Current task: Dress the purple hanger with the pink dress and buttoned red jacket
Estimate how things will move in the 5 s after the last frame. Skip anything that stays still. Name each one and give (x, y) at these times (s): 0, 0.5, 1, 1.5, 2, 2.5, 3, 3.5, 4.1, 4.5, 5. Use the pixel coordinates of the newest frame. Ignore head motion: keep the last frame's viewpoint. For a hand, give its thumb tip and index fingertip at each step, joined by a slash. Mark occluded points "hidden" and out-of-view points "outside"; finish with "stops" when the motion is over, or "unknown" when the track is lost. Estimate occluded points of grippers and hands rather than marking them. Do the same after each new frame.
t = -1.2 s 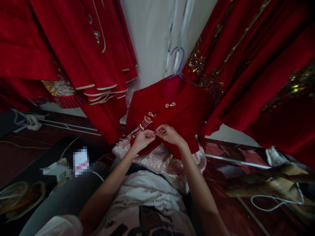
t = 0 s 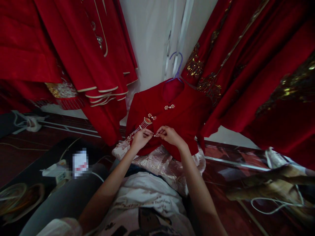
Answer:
red jacket with flower clasps: (168, 118) (168, 118) (168, 118) (168, 118) (169, 118) (171, 119) (172, 120) (170, 120) (171, 95) (171, 99) (133, 128)
pink brocade dress: (161, 163) (161, 163) (161, 163) (161, 163) (161, 163) (161, 163) (161, 163) (161, 163) (161, 163) (161, 163) (167, 145)
left hand: (151, 136)/(152, 133) (155, 138)/(155, 135) (155, 138)/(155, 137) (152, 119)/(153, 120) (155, 116)/(155, 118) (169, 109)/(171, 106) (172, 108)/(173, 108) (164, 102)/(169, 92) (139, 94)/(140, 92) unknown
right hand: (160, 134)/(158, 133) (161, 136)/(160, 134) (159, 137)/(158, 135) (163, 140)/(165, 137) (164, 140)/(166, 137) (177, 146)/(177, 143) (191, 135)/(186, 131) (173, 99)/(177, 96) (202, 94)/(205, 93) (206, 88)/(206, 95) (211, 92)/(204, 106)

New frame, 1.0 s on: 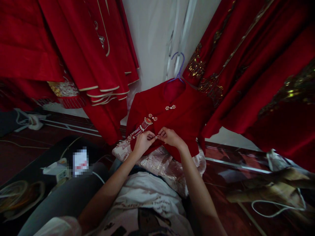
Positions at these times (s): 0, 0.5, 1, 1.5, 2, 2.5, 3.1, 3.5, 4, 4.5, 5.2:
red jacket with flower clasps: (169, 119) (169, 119) (169, 119) (171, 119) (172, 121) (171, 120) (172, 95) (171, 100) (133, 128) stops
pink brocade dress: (161, 164) (161, 164) (161, 164) (161, 164) (161, 164) (161, 164) (161, 164) (161, 164) (167, 145) (168, 145) (167, 149)
left hand: (156, 138)/(156, 137) (152, 119)/(153, 120) (155, 116)/(155, 118) (170, 109)/(172, 107) (173, 109)/(174, 109) (165, 102)/(170, 93) (140, 94)/(141, 92) unknown
right hand: (159, 137)/(159, 135) (163, 140)/(165, 138) (164, 140)/(166, 137) (178, 147)/(177, 144) (192, 136)/(187, 132) (173, 100)/(178, 96) (203, 95)/(206, 94) (207, 89)/(207, 96) (212, 93)/(205, 107) (215, 101)/(213, 103) (203, 113)/(201, 113)

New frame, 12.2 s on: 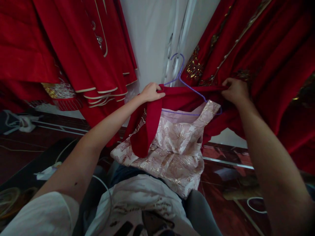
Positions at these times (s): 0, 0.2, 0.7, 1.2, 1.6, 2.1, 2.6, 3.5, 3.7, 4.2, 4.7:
red jacket with flower clasps: (165, 102) (165, 103) (167, 105) (169, 113) (170, 123) (169, 123) (169, 122) (170, 123) (170, 123) (169, 121) (170, 118)
left hand: (163, 94)/(157, 97) (163, 95)/(159, 98) (165, 97)/(161, 99) (163, 99)/(160, 96) (163, 115)/(164, 112) (165, 113)/(166, 111) (166, 114)/(169, 111) (171, 115)/(169, 112) (171, 115)/(170, 114) (169, 119)/(170, 114) (167, 119)/(172, 125)
right hand: (223, 92)/(222, 88) (223, 97)/(231, 92) (196, 112)/(201, 110) (181, 108)/(188, 106) (170, 114)/(175, 110) (171, 114)/(173, 110) (172, 111)/(173, 109) (174, 113)/(172, 108) (173, 113)/(172, 108) (170, 123)/(178, 112) (179, 125)/(178, 125)

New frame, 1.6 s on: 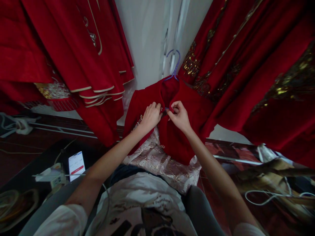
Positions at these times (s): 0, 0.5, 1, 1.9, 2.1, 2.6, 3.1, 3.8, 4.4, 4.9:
left hand: (161, 113)/(161, 110) (162, 111)/(163, 109) (163, 112)/(166, 108) (168, 112)/(166, 110) (168, 112)/(167, 111) (167, 116)/(168, 112) (164, 116)/(170, 123) (153, 120)/(152, 123) (142, 114)/(146, 116) (148, 117)/(147, 116)
right hand: (167, 111)/(172, 107) (168, 111)/(170, 108) (170, 109)/(170, 107) (171, 110)/(169, 105) (170, 111)/(169, 106) (168, 120)/(175, 109) (177, 122)/(176, 122) (157, 128)/(162, 124) (152, 119)/(153, 113) (151, 116)/(150, 112)

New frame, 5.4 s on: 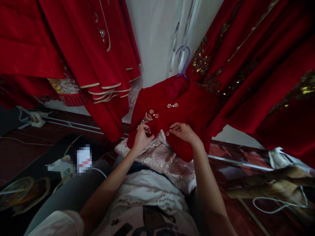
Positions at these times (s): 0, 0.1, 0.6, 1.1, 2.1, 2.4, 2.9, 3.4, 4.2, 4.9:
left hand: (152, 135)/(148, 129) (153, 136)/(148, 131) (152, 130)/(149, 127) (150, 134)/(147, 132) (152, 134)/(152, 131) (152, 133)/(151, 131) (146, 130)/(147, 127) (153, 134)/(153, 133) (155, 133)/(154, 133) (156, 116)/(157, 116)
right hand: (170, 131)/(170, 130) (170, 132)/(169, 130) (163, 135)/(165, 131) (170, 138)/(169, 132) (155, 131)/(153, 129) (155, 130)/(153, 130) (165, 127)/(164, 125) (159, 133)/(158, 131) (157, 133)/(159, 132) (161, 137)/(164, 135)

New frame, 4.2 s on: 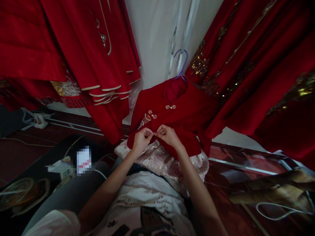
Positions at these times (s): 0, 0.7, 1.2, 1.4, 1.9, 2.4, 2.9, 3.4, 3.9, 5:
red jacket with flower clasps: (170, 117) (171, 117) (171, 118) (172, 118) (172, 119) (171, 119) (170, 116) (174, 95) (175, 100) (168, 116)
pink brocade dress: (160, 162) (160, 162) (160, 162) (160, 162) (160, 162) (160, 162) (160, 162) (160, 162) (160, 162) (167, 150)
left hand: (154, 134)/(153, 133) (155, 117)/(156, 117) (167, 108)/(169, 107) (176, 109)/(174, 105) (173, 109)/(173, 108) (173, 107)/(173, 107) (156, 100)/(164, 89) (142, 91)/(144, 93) (149, 83)/(151, 94) (155, 116)/(156, 117)
right hand: (156, 134)/(158, 133) (160, 138)/(163, 136) (165, 141)/(166, 138) (175, 145)/(174, 140) (182, 141)/(180, 139) (180, 113)/(178, 112) (169, 101)/(187, 98) (211, 99)/(216, 94) (216, 88)/(215, 101) (218, 117)/(216, 117)

